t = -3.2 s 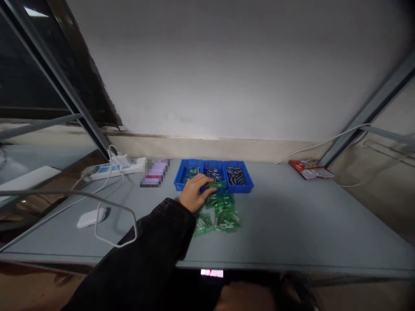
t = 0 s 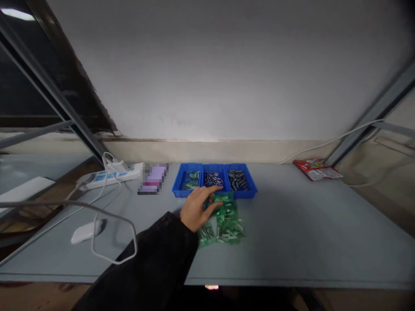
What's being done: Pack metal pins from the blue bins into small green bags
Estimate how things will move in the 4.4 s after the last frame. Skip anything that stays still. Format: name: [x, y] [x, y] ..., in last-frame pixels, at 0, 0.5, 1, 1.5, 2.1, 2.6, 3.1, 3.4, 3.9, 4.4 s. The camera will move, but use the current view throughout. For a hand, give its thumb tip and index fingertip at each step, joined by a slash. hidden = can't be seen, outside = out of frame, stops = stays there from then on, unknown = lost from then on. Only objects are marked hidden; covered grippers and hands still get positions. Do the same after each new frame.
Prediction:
small green bag of metal pins: [222, 198] [221, 194] [217, 192] [212, 186] [220, 194] [217, 192] [195, 174] [192, 169] [194, 181] [194, 181]
left hand: [221, 201]/[221, 187] [219, 199]/[218, 185] [216, 196]/[215, 180] [211, 190]/[204, 174] [216, 196]/[213, 190] [206, 187]/[207, 186] [189, 172]/[187, 176] [187, 166]/[184, 167] [195, 196]/[197, 192] [192, 221]/[198, 213]

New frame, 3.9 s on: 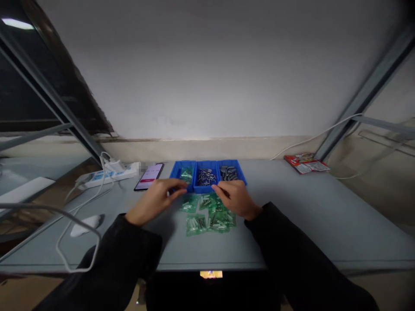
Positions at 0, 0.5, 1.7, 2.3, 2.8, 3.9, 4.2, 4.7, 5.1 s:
small green bag of metal pins: [189, 203] [189, 205] [202, 185] [204, 184] [205, 185] [206, 186] [206, 185] [205, 185] [208, 189]
left hand: [187, 189]/[189, 186] [185, 213]/[192, 206] [201, 186]/[207, 181] [189, 183]/[199, 183] [194, 184]/[197, 190] [187, 199]/[193, 203] [187, 191]/[195, 195] [180, 190]/[193, 187] [202, 189]/[202, 179]
right hand: [214, 187]/[223, 197] [230, 182]/[216, 180] [216, 185]/[212, 184] stops

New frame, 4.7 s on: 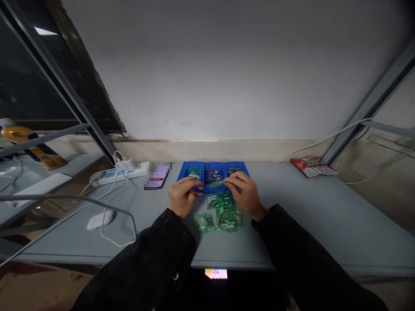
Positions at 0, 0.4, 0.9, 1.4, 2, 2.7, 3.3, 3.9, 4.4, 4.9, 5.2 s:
small green bag of metal pins: [215, 185] [218, 188] [216, 190] [216, 189] [215, 187] [211, 179] [196, 175] stops
small green bag of metal pins: [214, 201] [214, 201] [214, 201] [214, 201] [214, 201] [214, 201] [214, 201] [212, 203] [213, 204] [213, 200] [216, 188]
left hand: [188, 189]/[202, 186] [210, 189]/[211, 179] [213, 191]/[216, 190] [214, 193]/[213, 194] [211, 188]/[210, 183] [202, 179]/[202, 179] [185, 177]/[186, 169] [191, 176]/[191, 177] [189, 176]/[188, 176] [192, 175]/[193, 175] [210, 191]/[211, 185]
right hand: [226, 182]/[222, 184] [226, 183]/[222, 184] [220, 192]/[221, 191] [220, 193]/[218, 193] [220, 189]/[221, 182] [222, 186]/[220, 186] [213, 214]/[212, 199] [213, 210]/[210, 201] [213, 210]/[211, 202] [214, 203]/[210, 200] [220, 189]/[218, 189]

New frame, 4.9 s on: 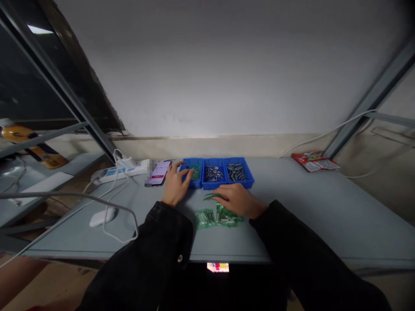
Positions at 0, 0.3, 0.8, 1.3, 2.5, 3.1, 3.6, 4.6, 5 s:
small green bag of metal pins: [212, 196] [214, 184] [215, 186] [215, 185] [212, 180] [214, 183] [215, 187] [214, 181] [214, 181]
left hand: [191, 171]/[193, 172] [209, 187]/[211, 181] [214, 189]/[214, 187] [214, 189]/[209, 192] [211, 184]/[203, 180] [209, 183]/[212, 181] [214, 188]/[215, 186] [212, 185]/[207, 176] [211, 185]/[207, 179]
right hand: [213, 199]/[210, 196] [219, 185]/[218, 184] [218, 188]/[215, 187] [217, 189]/[219, 190] [222, 185]/[217, 184] [217, 189]/[215, 184] [217, 189]/[216, 188] [220, 185]/[216, 177] [220, 185]/[217, 184]

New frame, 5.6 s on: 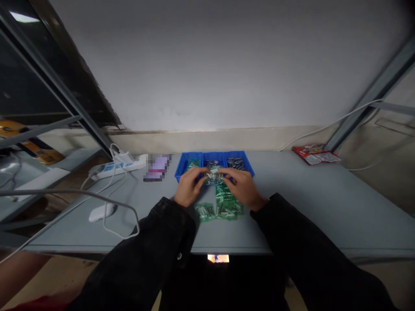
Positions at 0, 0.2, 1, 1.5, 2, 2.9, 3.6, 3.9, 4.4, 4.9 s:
small green bag of metal pins: [214, 175] [214, 179] [215, 181] [215, 183] stops
left hand: [207, 177]/[210, 174] [210, 180]/[212, 177] [214, 184]/[214, 180] [214, 186]/[216, 183] [216, 185]/[216, 182] [214, 188]/[215, 186] [214, 185]/[215, 183] stops
right hand: [223, 177]/[216, 174] [217, 181]/[216, 179] [221, 183]/[216, 180] [220, 186]/[216, 183] [222, 185]/[218, 183] [219, 187]/[217, 186] [220, 185]/[217, 185] [220, 185]/[216, 184] [219, 185]/[217, 184] [221, 186]/[219, 186]

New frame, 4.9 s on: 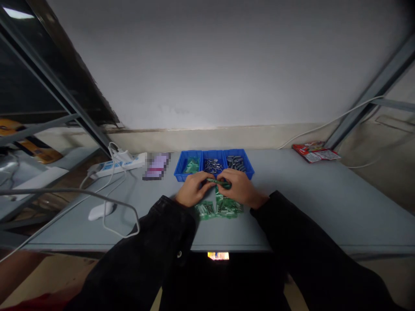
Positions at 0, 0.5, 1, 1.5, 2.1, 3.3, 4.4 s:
small green bag of metal pins: [217, 181] [217, 183] [216, 180] [216, 178] [216, 178] [214, 178] [213, 173]
left hand: [215, 184]/[217, 181] [215, 184]/[214, 185] [214, 183]/[213, 185] [213, 180]/[210, 182] [211, 178]/[212, 183] [210, 176]/[206, 183] [211, 178]/[212, 173]
right hand: [221, 184]/[219, 184] [220, 185]/[218, 184] [218, 183]/[216, 181] [217, 180]/[217, 179] [215, 180]/[222, 183] [220, 176]/[218, 168] [219, 174]/[221, 177]

